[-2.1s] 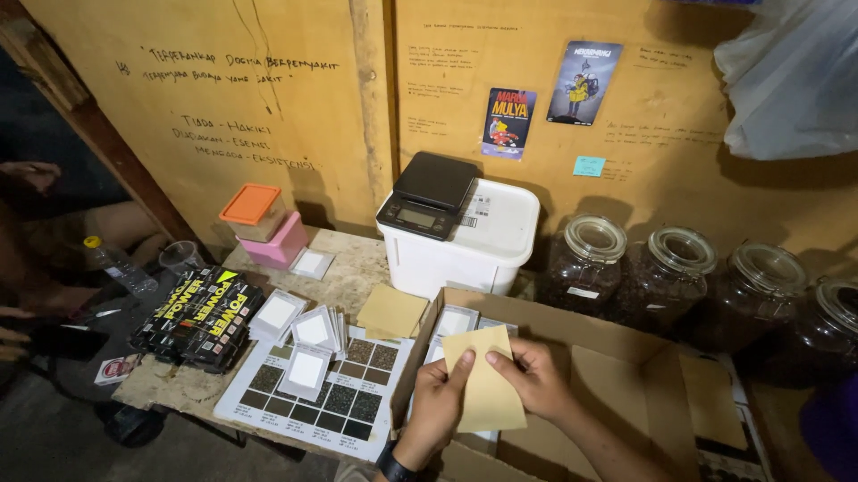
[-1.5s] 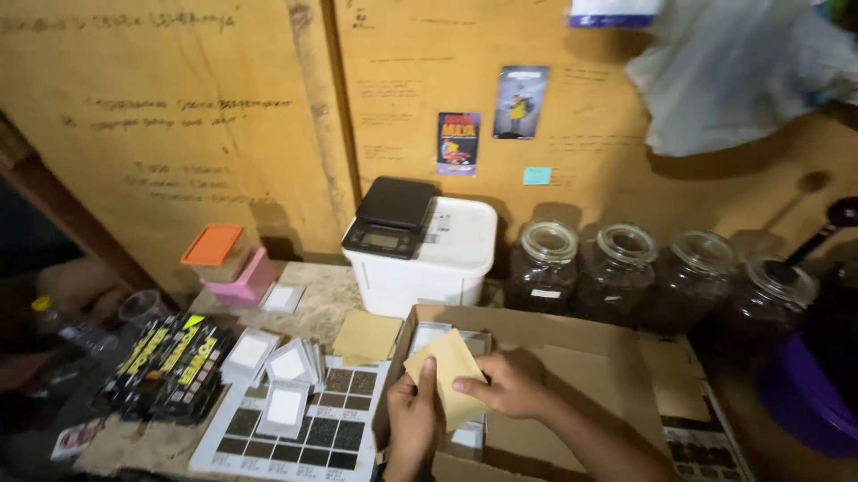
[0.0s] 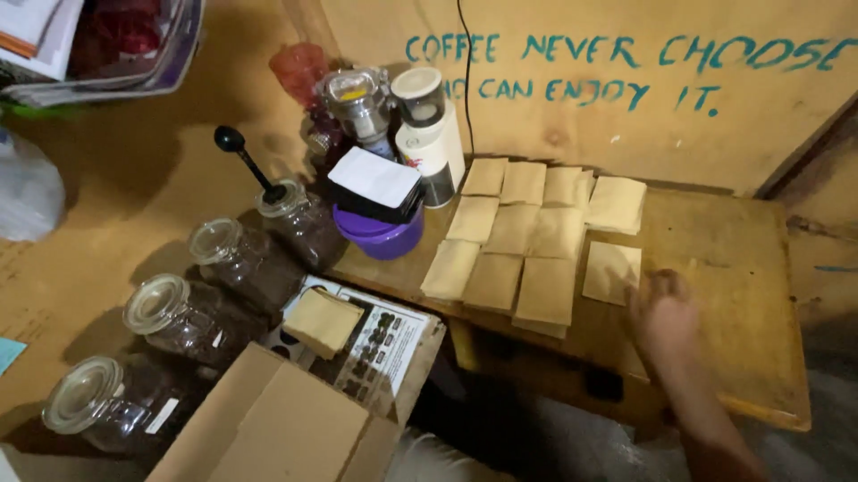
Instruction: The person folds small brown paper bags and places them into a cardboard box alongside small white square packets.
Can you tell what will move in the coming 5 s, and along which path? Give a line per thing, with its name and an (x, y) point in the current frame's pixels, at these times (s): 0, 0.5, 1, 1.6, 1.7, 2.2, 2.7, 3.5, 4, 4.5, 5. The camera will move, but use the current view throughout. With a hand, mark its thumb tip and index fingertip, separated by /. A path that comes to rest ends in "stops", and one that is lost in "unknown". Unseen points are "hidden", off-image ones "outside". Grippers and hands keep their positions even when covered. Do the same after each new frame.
small brown paper bag: (613, 273) (607, 253) (600, 264) hidden hidden hidden hidden hidden hidden hidden hidden
small brown paper bag: (322, 320) (322, 320) (322, 320) (320, 323) (321, 322) (322, 322) outside outside outside outside outside
right hand: (625, 282)/(646, 271) (588, 298)/(602, 268) (552, 297)/(554, 276) (353, 344)/(331, 335) (348, 345)/(335, 340) (364, 308)/(369, 312) (291, 453)/(294, 433) outside outside outside/(263, 480) outside

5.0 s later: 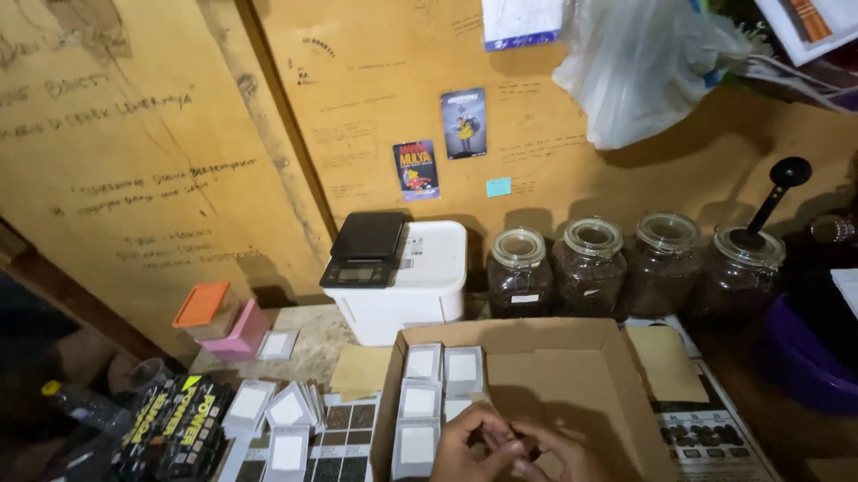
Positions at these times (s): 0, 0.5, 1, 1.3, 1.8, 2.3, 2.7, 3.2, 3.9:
small brown paper bag: (499, 426) (497, 420) (471, 413) (462, 425) (477, 444) (476, 443) (478, 434) (450, 411) (437, 418)
left hand: (522, 440)/(506, 439) (519, 444)/(514, 448) (492, 448)/(500, 452) (487, 443)/(493, 452) (489, 452)/(488, 472) outside/(479, 455) outside/(478, 455) (439, 426)/(418, 388) (433, 425)/(403, 379)
right hand: (518, 463)/(509, 423) (518, 455)/(503, 425) (514, 451)/(509, 439) (504, 455)/(498, 455) (507, 458)/(506, 447) (524, 444)/(514, 440) (529, 433)/(526, 426) (505, 437)/(499, 434) (490, 449)/(485, 455)

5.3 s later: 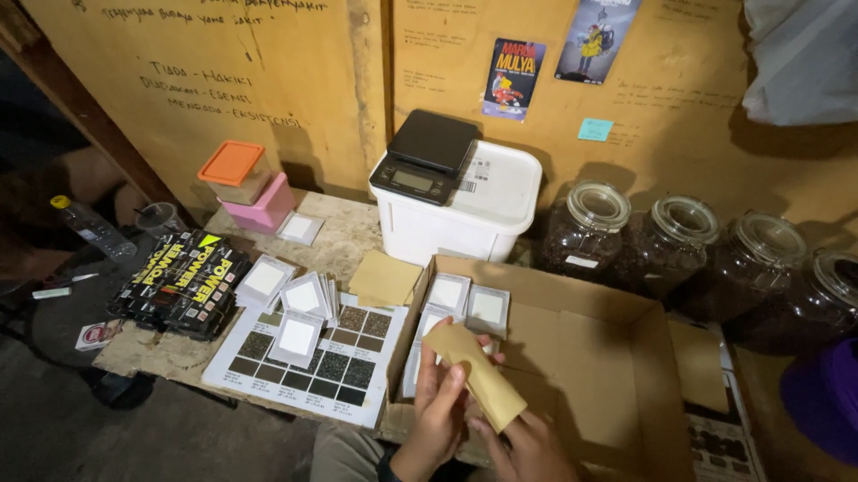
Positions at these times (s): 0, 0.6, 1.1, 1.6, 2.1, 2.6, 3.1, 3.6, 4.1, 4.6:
small brown paper bag: (475, 374) (433, 331) (436, 328) stops
white square packet: (488, 308) (488, 308) (488, 308) (506, 297) (511, 324) (510, 336) (507, 338) (507, 335) (511, 331) (509, 328)
left hand: (460, 365)/(455, 320) (397, 318)/(420, 304) (402, 313)/(430, 302) (399, 311)/(430, 304) (402, 313)/(419, 306) (400, 315)/(416, 306) (403, 317)/(413, 311) (404, 321)/(393, 297) (415, 325)/(402, 304) (417, 326)/(398, 309)
right hand: (476, 426)/(478, 397) (504, 356)/(502, 363) (500, 330)/(487, 323) (524, 305)/(522, 278) (527, 330)/(513, 314) (523, 341)/(514, 332) (518, 339)/(504, 335) (517, 333)/(505, 328) (523, 326)/(508, 324) (499, 344)/(497, 323)

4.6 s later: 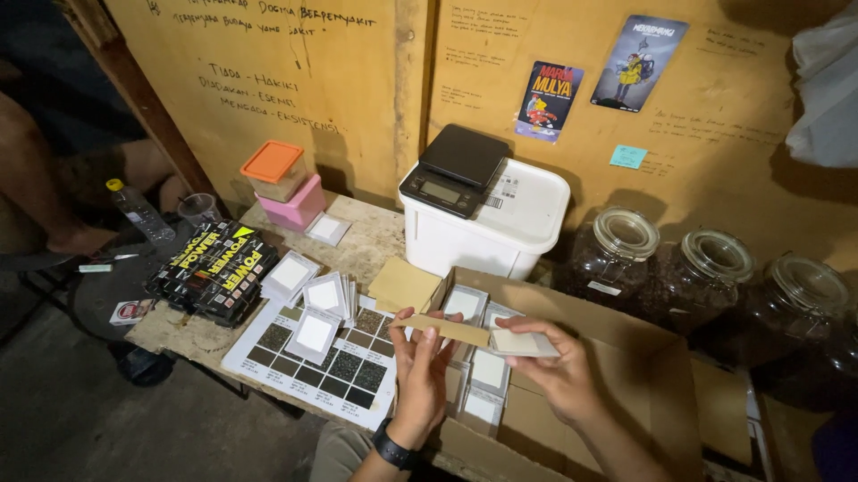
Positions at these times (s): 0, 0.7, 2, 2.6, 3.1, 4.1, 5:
small brown paper bag: (446, 329) (444, 332) (451, 334) (444, 335) (443, 336) (450, 338) (466, 311)
white square packet: (521, 344) (517, 355) (509, 362) (502, 369) (503, 369) (511, 371) (523, 357)
left hand: (431, 332)/(414, 313) (420, 331)/(417, 312) (425, 329)/(414, 306) (455, 337)/(409, 302) (453, 338)/(405, 301) (459, 342)/(410, 299) (478, 345)/(421, 300)
right hand: (510, 359)/(510, 338) (512, 352)/(507, 341) (499, 360)/(495, 350) (492, 365)/(487, 358) (495, 363)/(491, 354) (490, 363)/(495, 358) (513, 344)/(513, 338)

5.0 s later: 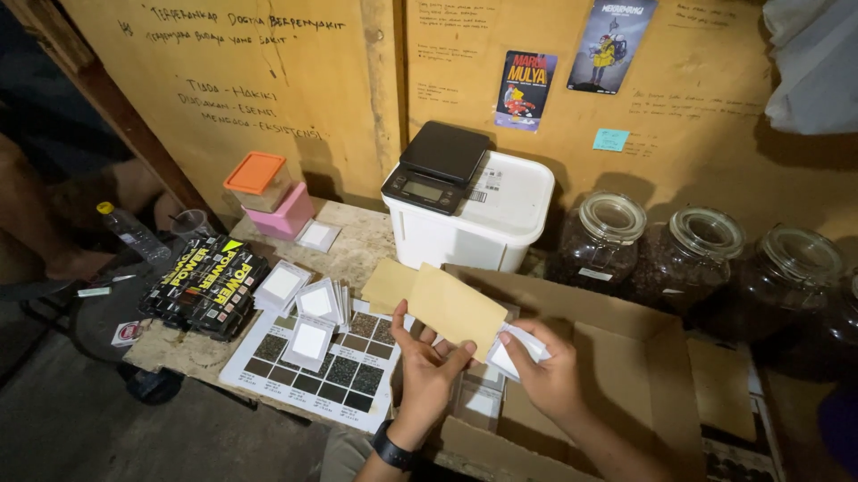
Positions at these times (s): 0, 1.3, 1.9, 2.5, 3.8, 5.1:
small brown paper bag: (456, 311) (461, 318) (454, 327) (452, 333) (434, 335) (450, 333)
white square packet: (515, 352) (527, 345) (520, 351) (524, 338) (496, 362) (500, 362)
left hand: (469, 344)/(410, 302) (483, 353)/(477, 332) (486, 359)/(481, 341) (489, 360)/(482, 346) (461, 353)/(416, 297) (461, 339)/(424, 311)
right hand: (505, 340)/(506, 333) (515, 326)/(515, 324) (510, 343)/(512, 326) (515, 332)/(524, 322) (484, 359)/(488, 355) (488, 357)/(489, 352)

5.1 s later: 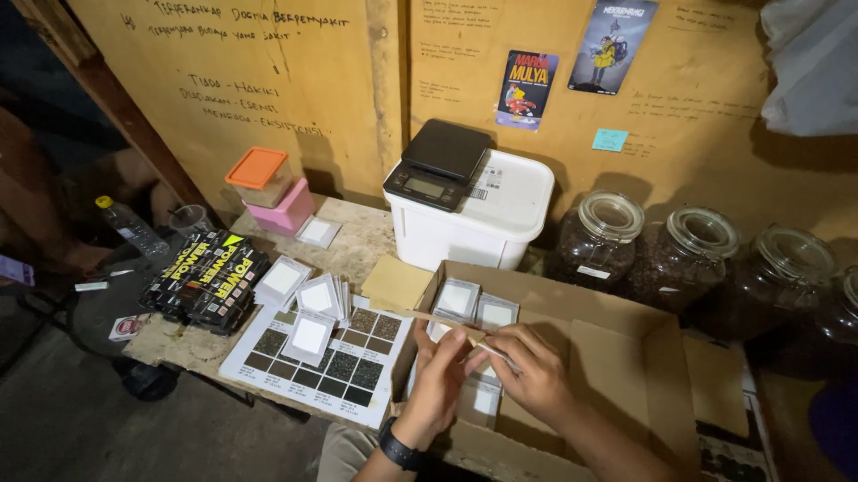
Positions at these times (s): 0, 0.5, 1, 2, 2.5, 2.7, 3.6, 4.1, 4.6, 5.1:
small brown paper bag: (449, 325) (458, 322) (457, 317) (446, 319) (446, 331) (440, 331) (464, 316) (460, 321) (477, 311) (478, 309)
white square packet: (499, 353) (507, 351) (512, 348) (507, 359) (509, 359) (507, 355) (522, 343) (509, 357) (533, 327) (544, 334)
left hand: (461, 330)/(424, 304) (469, 325)/(445, 302) (491, 328)/(458, 303) (490, 336)/(498, 303) (490, 344)/(488, 301) (487, 343)/(485, 302) (489, 335)/(483, 310) (446, 307)/(412, 290) (432, 306)/(447, 324) (425, 303)/(402, 284)
right hand: (487, 349)/(488, 344) (494, 342)/(493, 337) (499, 340)/(500, 335) (494, 359)/(488, 354) (496, 361)/(487, 354) (497, 356)/(486, 349) (510, 345)/(503, 346) (496, 348)/(492, 335) (507, 340)/(508, 327) (515, 336)/(514, 320)

